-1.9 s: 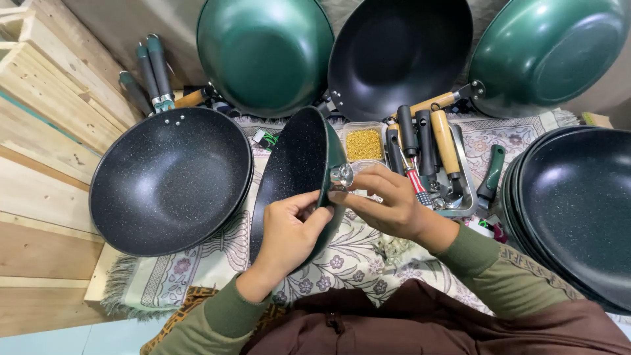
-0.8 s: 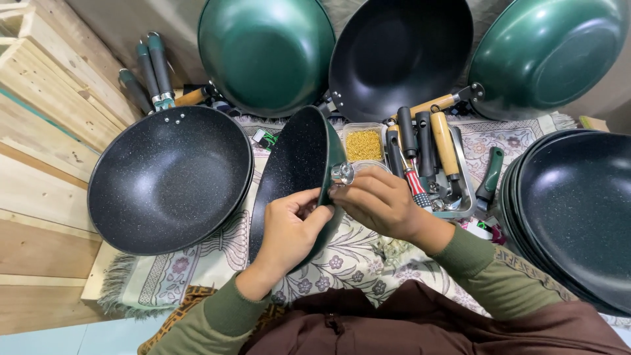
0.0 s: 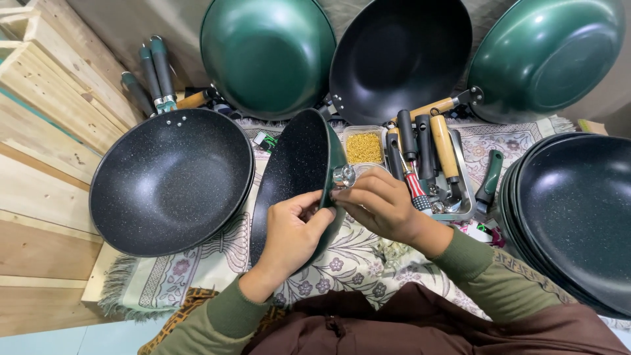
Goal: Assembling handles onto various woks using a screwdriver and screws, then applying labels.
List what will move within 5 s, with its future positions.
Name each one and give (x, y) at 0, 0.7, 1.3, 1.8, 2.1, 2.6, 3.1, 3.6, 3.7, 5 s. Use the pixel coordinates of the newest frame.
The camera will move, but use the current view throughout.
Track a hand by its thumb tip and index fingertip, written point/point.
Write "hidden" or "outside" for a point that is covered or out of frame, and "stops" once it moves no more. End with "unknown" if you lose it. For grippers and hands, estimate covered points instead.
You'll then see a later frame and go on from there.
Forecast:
green wok with speckled black interior and metal bracket: (297, 185) (298, 187) (299, 187) (299, 187) (299, 187) (299, 185) (299, 185) (298, 185) (298, 185) (288, 197)
left hand: (331, 212)/(334, 196) (334, 213)/(336, 197) (333, 214)/(335, 198) (332, 213)/(334, 197) (333, 214)/(336, 197) (330, 212)/(333, 196) (328, 214)/(332, 197) (327, 212)/(331, 196) (325, 211)/(328, 195) (291, 206)/(296, 185)
right hand: (339, 196)/(337, 196) (339, 199)/(340, 195) (338, 200)/(337, 195) (339, 199)/(336, 197) (345, 196)/(336, 199) (334, 198)/(336, 192) (349, 187)/(346, 182) (340, 188)/(350, 187) (342, 178)/(347, 173) (320, 184)/(313, 165)

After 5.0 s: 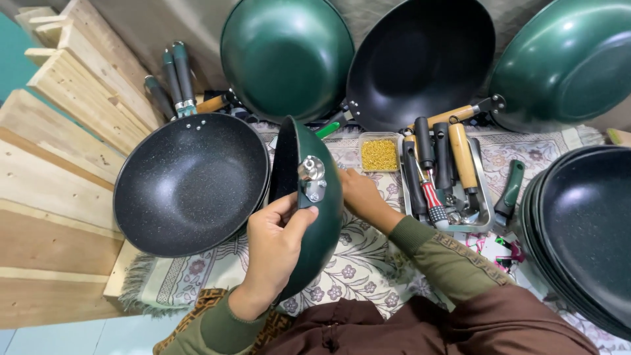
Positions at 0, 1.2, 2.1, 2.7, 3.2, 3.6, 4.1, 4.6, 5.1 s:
green wok with speckled black interior and metal bracket: (307, 205) (339, 223) (365, 243) (355, 228) (354, 233) (354, 233) (350, 229) stops
screwdriver with stars-and-stripes handle: (430, 194) (430, 194) (430, 194) (430, 194) (430, 194) (430, 194) (440, 180) (450, 165) (354, 194)
left hand: (310, 214)/(315, 193) (406, 221)/(394, 198) (321, 176)/(315, 154) (297, 174)/(300, 164) (306, 182)/(303, 162) (379, 177)/(381, 163) (433, 180)/(428, 177) (424, 193)/(427, 183) (354, 208)/(370, 210)
right hand: (337, 189)/(331, 170) (372, 287)/(395, 197) (401, 179)/(391, 157) (398, 171)/(393, 154) (401, 174)/(400, 162) (445, 161)/(442, 156) (424, 185)/(432, 177) (437, 176)/(452, 163) (360, 207)/(352, 193)

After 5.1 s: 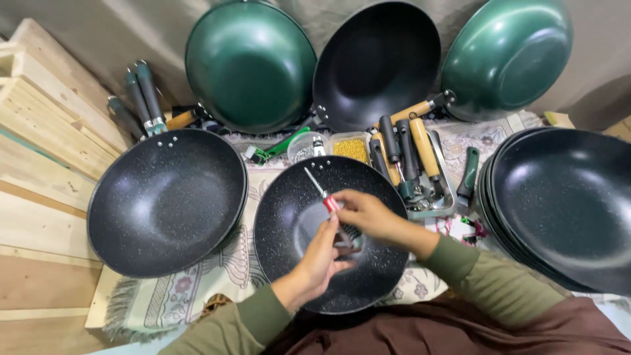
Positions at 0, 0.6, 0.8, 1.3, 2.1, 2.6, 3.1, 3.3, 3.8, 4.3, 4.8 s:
screwdriver with stars-and-stripes handle: (329, 203) (317, 209) (316, 209) (316, 208) (316, 207) (320, 206) stops
left hand: (332, 216)/(347, 217) (317, 219)/(322, 211) (317, 218)/(319, 209) (317, 217)/(318, 207) (316, 217)/(313, 208) (319, 222)/(315, 205) (329, 222)/(310, 207) (317, 211)/(318, 213) (329, 225)/(324, 223) (325, 224)/(320, 221) (327, 227)/(319, 220)
right hand: (337, 215)/(328, 202) (321, 218)/(315, 207) (321, 218)/(313, 207) (321, 216)/(312, 207) (317, 204)/(315, 207) (317, 212)/(320, 217) (318, 213)/(318, 213) (319, 213)/(320, 213) (321, 216)/(320, 216) (322, 216)/(320, 218) (317, 218)/(314, 216)

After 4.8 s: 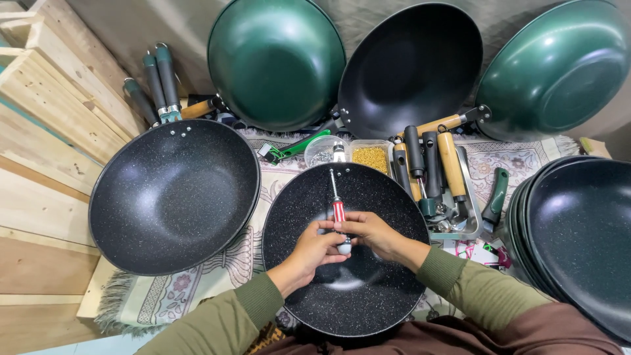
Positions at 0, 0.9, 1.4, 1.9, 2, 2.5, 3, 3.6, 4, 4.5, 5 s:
right hand: (333, 225)/(329, 221) (333, 230)/(332, 211) (336, 227)/(333, 215) (338, 222)/(335, 216) (339, 220)/(335, 216) (337, 225)/(343, 231) stops

